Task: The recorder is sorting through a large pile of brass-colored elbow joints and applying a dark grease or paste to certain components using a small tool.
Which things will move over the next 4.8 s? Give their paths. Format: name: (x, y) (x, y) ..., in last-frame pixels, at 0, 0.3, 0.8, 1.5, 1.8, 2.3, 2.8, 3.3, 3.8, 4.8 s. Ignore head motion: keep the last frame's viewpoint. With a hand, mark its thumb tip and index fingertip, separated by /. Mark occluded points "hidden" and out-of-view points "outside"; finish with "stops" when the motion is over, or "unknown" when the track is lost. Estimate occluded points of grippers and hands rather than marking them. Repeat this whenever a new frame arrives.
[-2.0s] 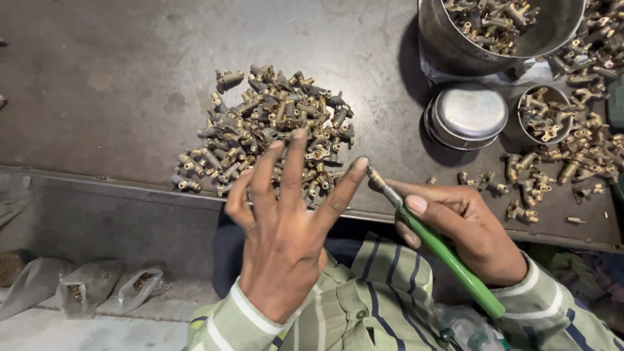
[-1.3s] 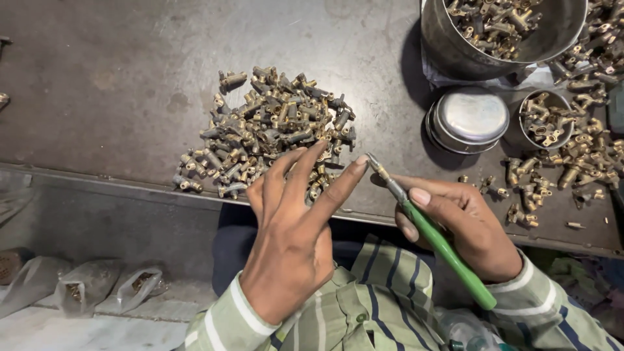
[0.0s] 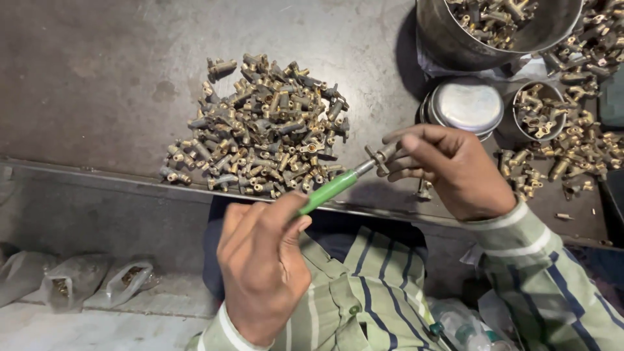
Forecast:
green-handled tool: (330, 191) (322, 203) (334, 200) (334, 205) (327, 203) (347, 208) (333, 206) (309, 203) (300, 192) (300, 171)
brass elbow joint: (384, 155) (394, 157) (392, 155) (409, 146) (392, 156) (449, 113) (395, 163) (485, 59) hidden hidden
left hand: (288, 219)/(289, 190) (298, 223)/(288, 191) (316, 211)/(309, 185) (323, 213)/(310, 180) (313, 217)/(300, 190) (323, 222)/(315, 187) (309, 222)/(298, 191) (302, 212)/(278, 176) (282, 208)/(261, 177) (292, 191)/(276, 156)
right hand: (409, 144)/(390, 141) (423, 152)/(400, 130) (412, 151)/(402, 141) (424, 145)/(405, 125) (421, 139)/(390, 122) (485, 108)/(453, 108) (420, 142)/(389, 139) (512, 60)/(497, 58) (359, 151)/(354, 138) (389, 138)/(388, 130)

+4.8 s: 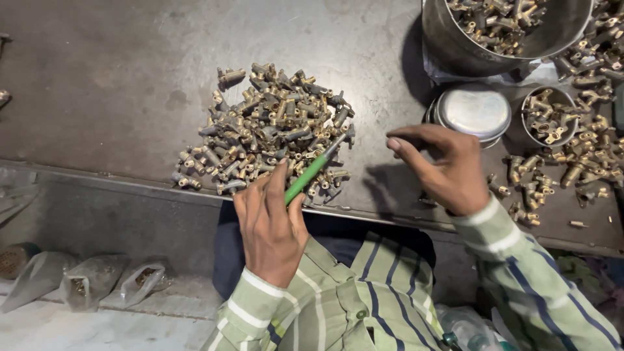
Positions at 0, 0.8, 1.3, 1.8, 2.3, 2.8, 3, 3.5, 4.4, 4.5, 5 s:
green-handled tool: (306, 176) (292, 204) (296, 201) (288, 202) (336, 194) (329, 192) (323, 186) (322, 185) (349, 180) stops
brass elbow joint: (341, 116) (334, 116) (344, 114) (349, 118) (378, 164) (366, 160) (360, 156) (361, 154) (366, 133) stops
left hand: (298, 196)/(282, 162) (279, 222)/(247, 194) (283, 219)/(248, 190) (277, 218)/(243, 193) (316, 235)/(327, 194) (314, 214)/(309, 183) (304, 212)/(309, 182) (313, 199)/(303, 170) (269, 234)/(302, 167) (300, 232)/(310, 159) (332, 229)/(338, 169)
right hand: (394, 144)/(393, 136) (334, 113)/(341, 102) (355, 97)/(356, 98) (348, 129)/(358, 105) (384, 176)/(378, 158) (366, 177)/(370, 171) (362, 175)/(365, 167) (363, 172)/(367, 165) (394, 167)/(399, 157) (393, 169)/(396, 160) (447, 124)/(492, 81)

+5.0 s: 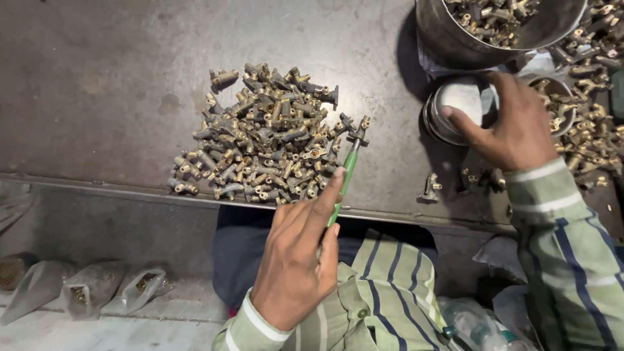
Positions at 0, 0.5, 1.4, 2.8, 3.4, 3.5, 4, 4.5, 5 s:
steel grease tin: (465, 107) (503, 104) (450, 164) (437, 162) (418, 165) (415, 165) (418, 157) (431, 160) (421, 160)
left hand: (330, 230)/(334, 170) (343, 232)/(323, 167) (386, 223)/(407, 161) (407, 268)/(413, 182) (406, 268)/(418, 182) (404, 268)/(411, 179) (432, 284)/(403, 182) (410, 253)/(395, 167) (394, 236)/(393, 159)
right hand: (443, 118)/(486, 73) (498, 101)/(520, 66) (522, 127)/(453, 114) (503, 125)/(455, 116) (468, 136)/(421, 122) (470, 136)/(425, 123) (480, 129)/(435, 118) (492, 122)/(444, 115) (478, 144)/(450, 126)

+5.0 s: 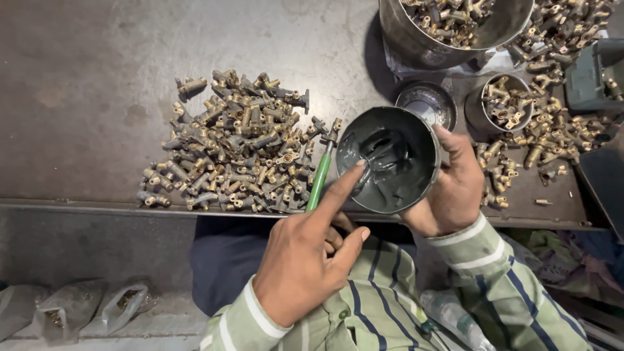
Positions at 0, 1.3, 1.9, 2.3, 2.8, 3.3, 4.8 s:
steel grease tin: (388, 159) (380, 178) (380, 186) (379, 186) (372, 189) (370, 191) (384, 153)
left hand: (364, 235)/(358, 160) (387, 257)/(387, 181) (396, 291)/(402, 208) (357, 273)/(362, 197) (379, 277)/(377, 202) (343, 265)/(339, 191) (408, 294)/(378, 192)
right hand: (440, 141)/(413, 125) (427, 134)/(383, 136) (415, 136)/(372, 143) (414, 140)/(374, 147) (404, 147)/(359, 153) (402, 146)/(360, 152) (438, 126)/(400, 117)

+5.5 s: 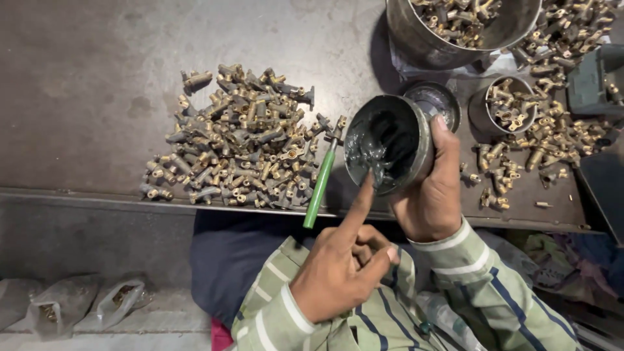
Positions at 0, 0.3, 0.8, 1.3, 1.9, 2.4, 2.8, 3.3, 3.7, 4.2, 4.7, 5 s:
steel grease tin: (388, 145) (398, 140) (401, 144) (422, 122) (413, 129) (398, 135) (380, 139) (382, 141) (389, 135) (403, 154) (383, 190) (381, 178)
left hand: (392, 257)/(364, 172) (394, 255)/(363, 169) (389, 261)/(381, 156) (378, 259)/(365, 157) (344, 233)/(379, 165) (401, 257)/(377, 160) (357, 233)/(353, 163) (378, 260)/(362, 176) (366, 260)/(362, 173) (342, 251)/(351, 188) (284, 220)/(318, 164) (330, 243)/(345, 164)
right hand: (445, 120)/(403, 111) (453, 118)/(412, 107) (448, 120)/(412, 110) (489, 101)/(444, 83) (468, 108)/(429, 92) (448, 117)/(411, 107) (429, 112)/(394, 105) (433, 113)/(394, 108) (440, 108)/(399, 100) (461, 122)/(389, 95) (393, 198)/(361, 147) (414, 117)/(349, 127)

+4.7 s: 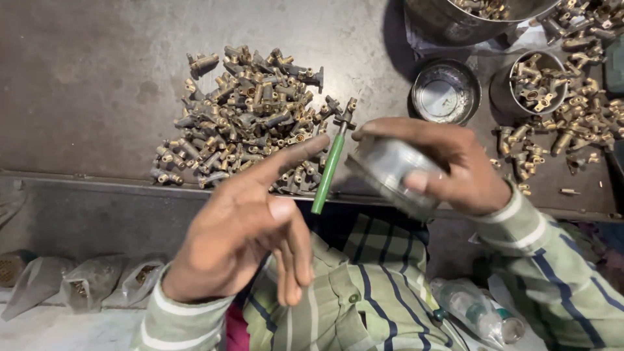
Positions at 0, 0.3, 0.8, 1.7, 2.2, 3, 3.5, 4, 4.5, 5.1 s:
steel grease tin: (396, 174) (393, 161) (406, 160) (391, 167) (407, 140) (404, 128) (392, 132) (393, 137) (387, 141) (373, 143)
left hand: (289, 206)/(327, 147) (339, 229)/(355, 146) (321, 234)/(340, 156) (347, 213)/(334, 132) (345, 210)/(331, 136) (422, 267)/(397, 165) (390, 241)/(380, 157) (392, 244)/(389, 167) (396, 270)/(401, 183) (379, 253)/(386, 179)
right hand: (406, 183)/(372, 129) (432, 95)/(360, 108) (441, 95)/(369, 110) (420, 119)/(358, 116) (455, 83)/(394, 90) (471, 95)/(414, 75) (448, 98)/(400, 76) (452, 102)/(405, 75) (438, 111)/(397, 82) (410, 125)/(379, 94)

